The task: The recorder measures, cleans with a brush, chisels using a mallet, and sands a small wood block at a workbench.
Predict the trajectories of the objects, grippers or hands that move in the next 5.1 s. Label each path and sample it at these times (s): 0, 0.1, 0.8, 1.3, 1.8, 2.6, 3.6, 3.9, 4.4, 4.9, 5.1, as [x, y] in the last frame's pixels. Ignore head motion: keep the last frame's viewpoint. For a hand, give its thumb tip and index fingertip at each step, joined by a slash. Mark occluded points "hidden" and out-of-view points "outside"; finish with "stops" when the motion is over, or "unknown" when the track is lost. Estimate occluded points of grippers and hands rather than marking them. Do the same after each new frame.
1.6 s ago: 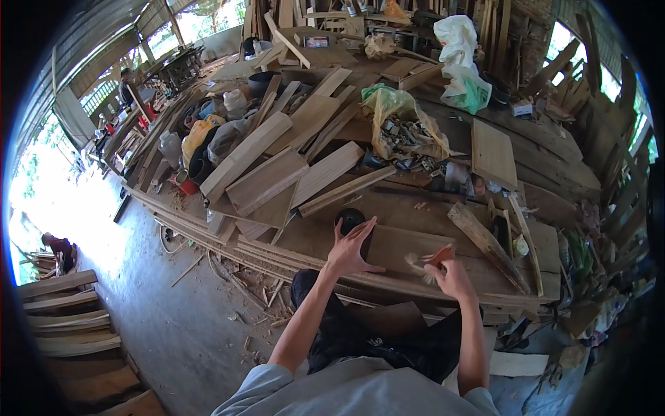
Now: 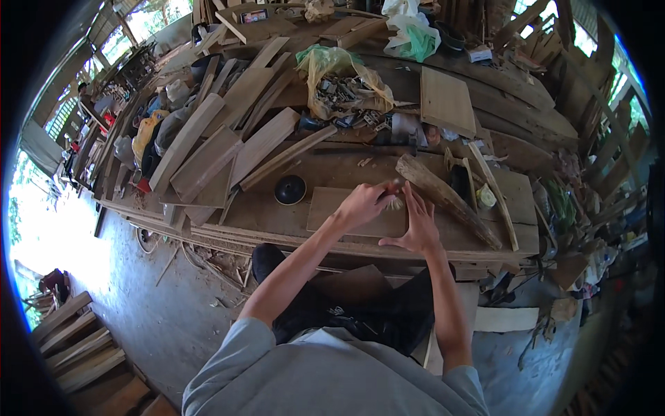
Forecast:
wooden-handled paintbrush: [392, 193] [400, 212] [402, 205] [401, 213] [396, 218] [371, 222] [335, 214] [341, 214] [339, 217] [348, 213] [332, 181]
left hand: [392, 197]/[391, 190] [401, 213]/[403, 206] [404, 216]/[406, 207] [403, 219]/[405, 212] [393, 220]/[398, 213] [368, 217]/[371, 212] [336, 218]/[341, 210] [337, 216]/[342, 209] [339, 220]/[343, 213] [347, 215]/[348, 208] [341, 192]/[340, 184]

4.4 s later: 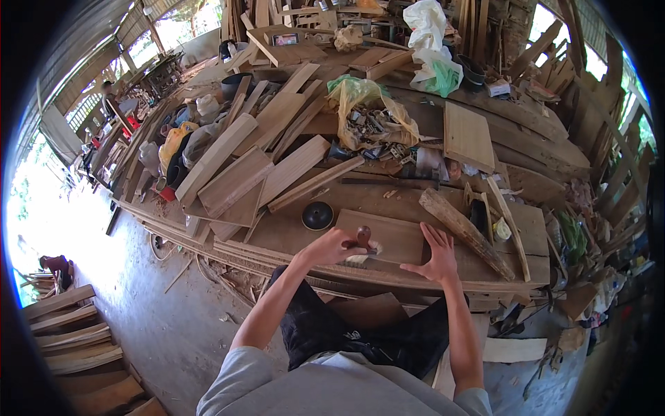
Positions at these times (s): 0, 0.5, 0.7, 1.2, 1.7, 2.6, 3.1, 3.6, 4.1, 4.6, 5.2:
wooden-handled paintbrush: [362, 244] [370, 241] [357, 210] [373, 217] [396, 236] [419, 247] [415, 244] [392, 238] [370, 214] [360, 210] [379, 236]
left hand: [362, 248]/[366, 241] [369, 243]/[371, 237] [365, 221]/[365, 213] [379, 225]/[379, 218] [402, 244]/[407, 237] [419, 250]/[424, 242] [414, 246]/[418, 240] [391, 241]/[399, 234] [373, 223]/[375, 215] [364, 220]/[365, 214] [378, 242]/[381, 235]

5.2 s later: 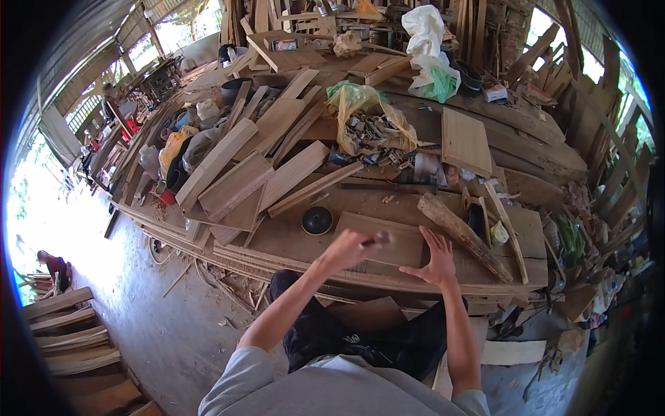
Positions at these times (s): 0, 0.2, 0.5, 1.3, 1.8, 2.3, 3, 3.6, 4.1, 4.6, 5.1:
wooden-handled paintbrush: [377, 240] [384, 235] [412, 248] [406, 245] [383, 237] [372, 228] [369, 229] [361, 237] [370, 235] [381, 231] [401, 226]
left hand: [377, 246]/[379, 239] [388, 244]/[392, 237] [414, 254]/[419, 248] [407, 251]/[409, 243] [386, 245]/[388, 238] [375, 235]/[377, 229] [368, 232]/[370, 226] [363, 243]/[369, 236] [370, 241]/[372, 233] [384, 241]/[385, 234] [404, 237]/[407, 229]

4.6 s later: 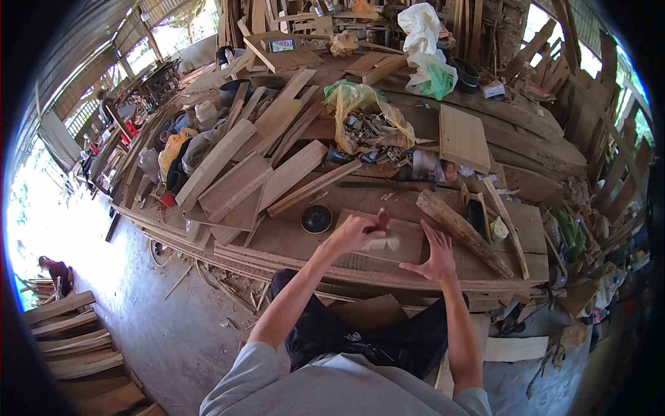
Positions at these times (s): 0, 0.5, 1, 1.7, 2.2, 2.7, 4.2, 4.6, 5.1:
wooden-handled paintbrush: [381, 229] [401, 224] [415, 235] [410, 230] [389, 216] [384, 226] [383, 218] [386, 220] [415, 249]
left hand: [385, 239]/[386, 232] [405, 235]/[408, 227] [415, 241]/[418, 233] [411, 240]/[413, 232] [394, 224]/[389, 221] [385, 232]/[388, 226] [387, 229]/[386, 221] [387, 225]/[389, 217] [414, 253]/[419, 247]

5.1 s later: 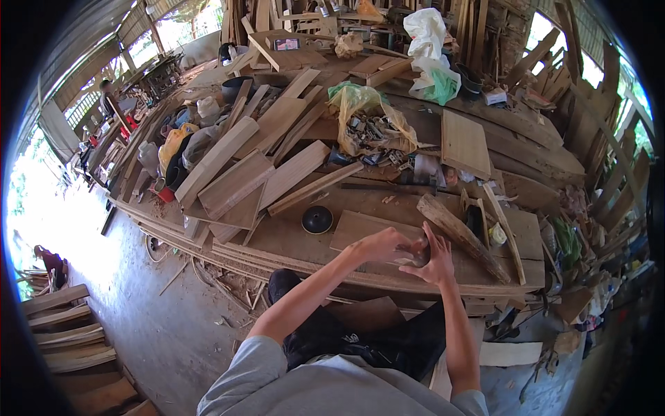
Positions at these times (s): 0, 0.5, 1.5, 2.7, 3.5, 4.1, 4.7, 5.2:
wooden-handled paintbrush: [412, 251] [414, 226] [374, 227] [332, 227] [332, 227] [328, 226] [370, 241] [438, 282]
flat rectangular wood board: [374, 235] [374, 235] [374, 235] [391, 238] [493, 106] [463, 142] stops
left hand: [411, 255]/[416, 249] [410, 236]/[411, 228] [378, 233]/[379, 228] [330, 227]/[321, 209] [335, 236]/[322, 211] [335, 237]/[322, 215] [329, 216]/[328, 200] [238, 202]/[229, 169]
right hand: [400, 271]/[427, 221] [399, 268]/[425, 221] [401, 269]/[424, 222] [398, 267]/[412, 225] [479, 134]/[510, 125] [441, 177]/[451, 167] [400, 242]/[401, 233] [449, 283]/[449, 275]

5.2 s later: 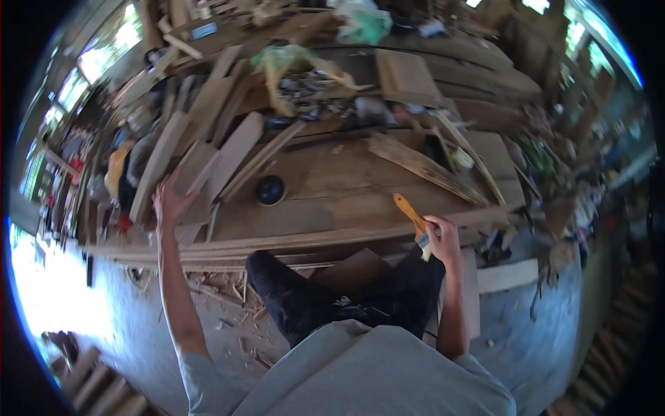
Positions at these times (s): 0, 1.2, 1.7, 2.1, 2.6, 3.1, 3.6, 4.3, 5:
wooden-handled paintbrush: [418, 224] [376, 189] stops
wood block with raised edge: [196, 171] [353, 206] [355, 207] [352, 206] [347, 208] stops
yellow tape measure: [462, 159] [470, 162] [479, 157] [416, 173] [352, 184] [400, 184] [407, 179] [405, 176] [411, 176]
left hand: [199, 195]/[181, 165] [352, 228]/[351, 176] [352, 227]/[353, 176] [354, 220]/[348, 175] [334, 181]/[334, 182] [331, 190]/[329, 202] [301, 193]/[299, 202] [302, 191]/[297, 198] [301, 190]/[297, 196]
right hand: [431, 223]/[429, 215] [458, 165]/[471, 151] [463, 158]/[482, 146] [410, 174]/[420, 159] [349, 177]/[348, 179] [380, 182]/[395, 175] [386, 176]/[407, 169] [388, 176]/[414, 165] [394, 173]/[424, 166]

